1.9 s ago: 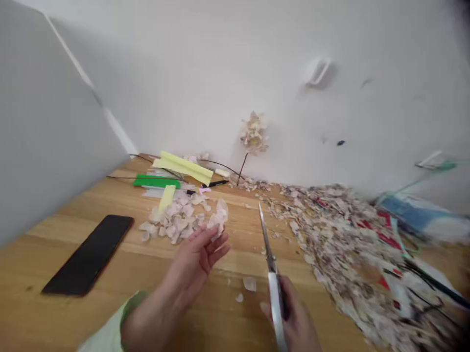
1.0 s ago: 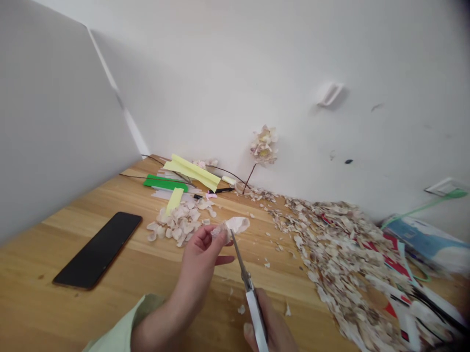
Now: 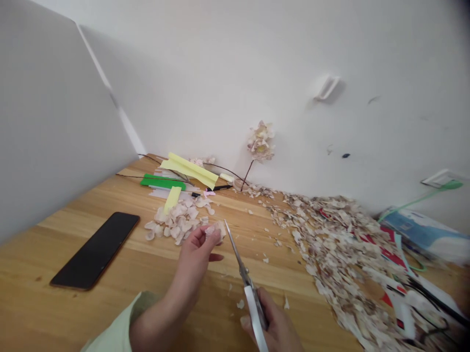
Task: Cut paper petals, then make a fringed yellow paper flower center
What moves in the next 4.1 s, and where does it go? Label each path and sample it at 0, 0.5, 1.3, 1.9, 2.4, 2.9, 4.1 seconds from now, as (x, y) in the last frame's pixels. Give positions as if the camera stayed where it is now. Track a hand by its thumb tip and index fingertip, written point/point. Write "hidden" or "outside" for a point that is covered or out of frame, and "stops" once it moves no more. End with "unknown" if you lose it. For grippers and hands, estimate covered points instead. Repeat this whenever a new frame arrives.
silver scissors: (247, 279) (275, 273) (269, 275) (252, 234) (251, 234) (267, 238) (276, 242)
pale pink paper petal: (218, 232) (252, 286) (258, 292) hidden hidden hidden hidden
pale pink paper petal: hidden hidden (206, 231) (229, 250) (228, 251) (232, 248) (234, 248)
left hand: (223, 230)/(218, 231) (245, 300)/(253, 265) (211, 230)/(208, 227) (234, 242)/(235, 241) (231, 244)/(232, 239) (231, 241)/(227, 233) (236, 249)/(228, 244)
right hand: (243, 314)/(245, 311) (268, 301)/(269, 300) (262, 304)/(264, 298) (228, 254)/(244, 247) (228, 257)/(245, 249) (241, 250)/(249, 255) (243, 251)/(254, 256)

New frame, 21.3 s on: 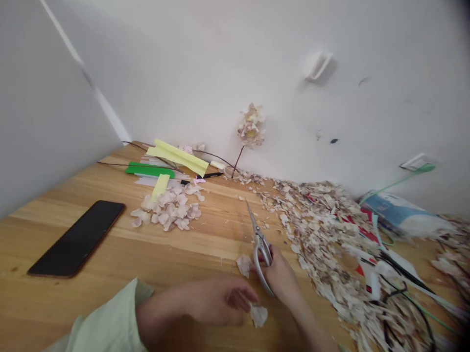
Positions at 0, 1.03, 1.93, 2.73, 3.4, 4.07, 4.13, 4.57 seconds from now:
silver scissors: (258, 237) hidden (245, 216) (241, 215) (239, 217) (243, 216) (244, 216) (247, 216)
pale pink paper petal: hidden (238, 241) (229, 249) (227, 249) (227, 250) (228, 245) stops
left hand: (242, 314)/(257, 300) (244, 237)/(237, 232) (232, 243)/(231, 241) (233, 246)/(228, 241) (233, 246)/(224, 240) (232, 242)/(227, 236) (231, 240)/(227, 234) (231, 245)/(229, 236)

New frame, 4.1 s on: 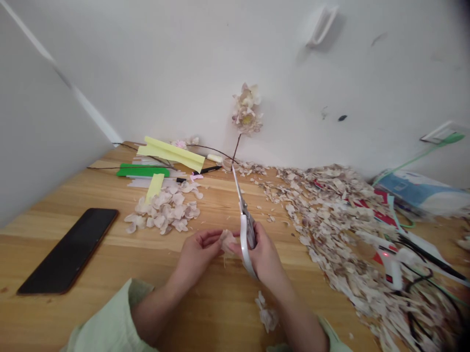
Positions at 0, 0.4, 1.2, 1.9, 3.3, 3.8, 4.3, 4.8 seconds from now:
silver scissors: (245, 212) (248, 211) (250, 212) hidden (232, 234) (232, 236) (230, 238) (231, 234)
pale pink paper petal: (228, 242) (229, 245) (232, 246) (227, 241) (180, 213) (181, 211) stops
left hand: (231, 241)/(227, 234) (232, 246)/(229, 236) (236, 250)/(237, 241) (236, 247)/(232, 243) (190, 209)/(188, 211) stops

